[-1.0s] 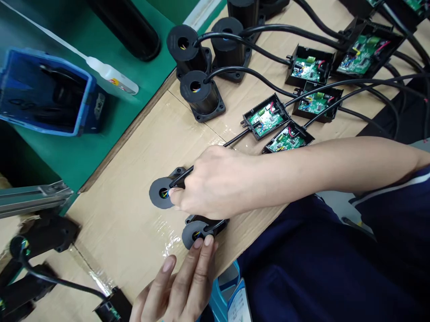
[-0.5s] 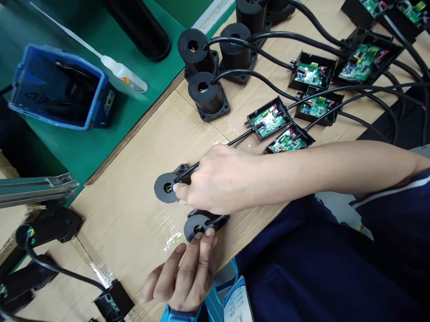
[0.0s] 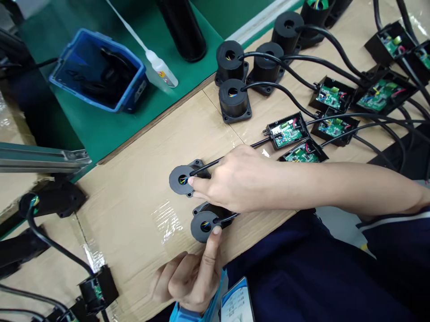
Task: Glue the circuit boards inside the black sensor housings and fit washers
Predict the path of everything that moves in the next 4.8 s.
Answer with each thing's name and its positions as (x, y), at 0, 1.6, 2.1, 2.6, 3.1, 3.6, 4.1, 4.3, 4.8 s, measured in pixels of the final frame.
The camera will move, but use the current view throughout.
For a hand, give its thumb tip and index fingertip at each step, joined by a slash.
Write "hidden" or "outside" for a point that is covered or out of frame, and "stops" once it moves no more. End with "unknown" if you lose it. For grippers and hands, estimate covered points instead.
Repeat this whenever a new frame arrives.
black sensor housing with washer and cabled circuit box: (206, 223) hidden hidden (213, 228) (207, 222) (207, 225) (214, 232) (215, 236) (218, 224)
right hand: (207, 188)/(204, 183) (219, 199)/(189, 181) unknown

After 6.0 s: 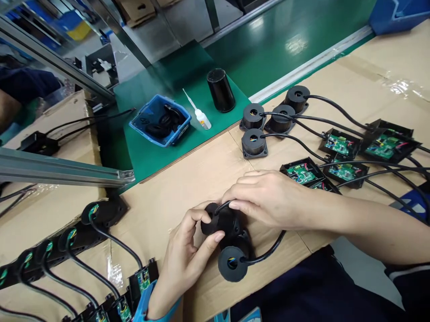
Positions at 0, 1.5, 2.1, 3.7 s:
black sensor housing with washer and cabled circuit box: (234, 259) (222, 239) (232, 163) (262, 158)
black sensor housing with washer and cabled circuit box: (219, 221) (219, 206) (240, 140) hidden
bunch of black sensor housings with washers and cables: (273, 120) (273, 120) (273, 120) (297, 116)
left hand: (218, 229)/(210, 223) (220, 245)/(209, 201) (237, 175)/(230, 126) (272, 157)/(268, 146)
right hand: (231, 204)/(225, 206) (321, 218)/(313, 173) (363, 189)/(362, 165) outside/(424, 179)

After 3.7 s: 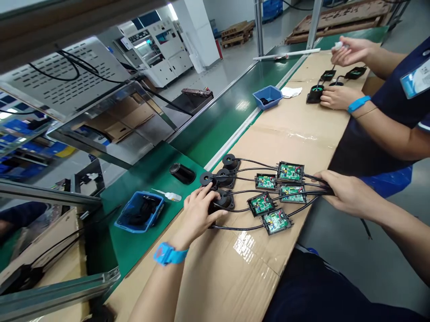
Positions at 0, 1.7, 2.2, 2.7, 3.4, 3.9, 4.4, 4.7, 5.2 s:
black sensor housing with washer and cabled circuit box: (214, 213) (218, 205) (240, 172) (246, 151) stops
black sensor housing with washer and cabled circuit box: hidden (216, 185) (238, 159) (247, 139) hidden hidden hidden hidden hidden
bunch of black sensor housings with washers and cables: (223, 179) (228, 173) (248, 150) (259, 131) stops
left hand: (223, 208)/(219, 200) (229, 215)/(214, 177) unknown
right hand: (323, 190)/(314, 182) (327, 173)/(323, 167) (335, 138)/(338, 133) (330, 127)/(333, 124) (272, 165)/(269, 148) unknown

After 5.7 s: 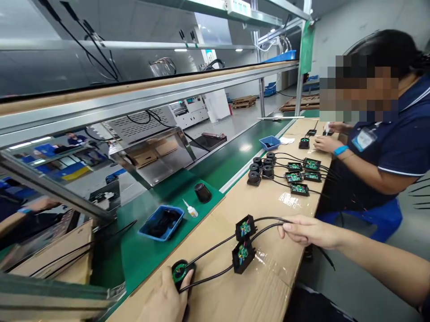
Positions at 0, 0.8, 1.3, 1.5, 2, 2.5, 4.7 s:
pair of open sensor housings with green circuit boards and cables: (180, 276) (221, 258) (220, 262) (226, 266) (227, 262) (226, 259) (222, 239)
white glue bottle with long nozzle: (192, 211) (192, 211) (192, 211) (192, 211) (192, 211) (192, 211) (220, 202)
left hand: (185, 270)/(175, 278) (220, 228)/(221, 224) (217, 236)/(217, 235) (216, 239)/(216, 238) (233, 274)/(228, 266) (233, 270)/(231, 263) (168, 217)/(163, 211)
right hand: (283, 225)/(281, 237) (281, 214)/(273, 198) (259, 224)/(252, 215) (255, 225)/(247, 213) (235, 236)/(237, 238) (234, 232)/(234, 232) (212, 211)/(218, 207)

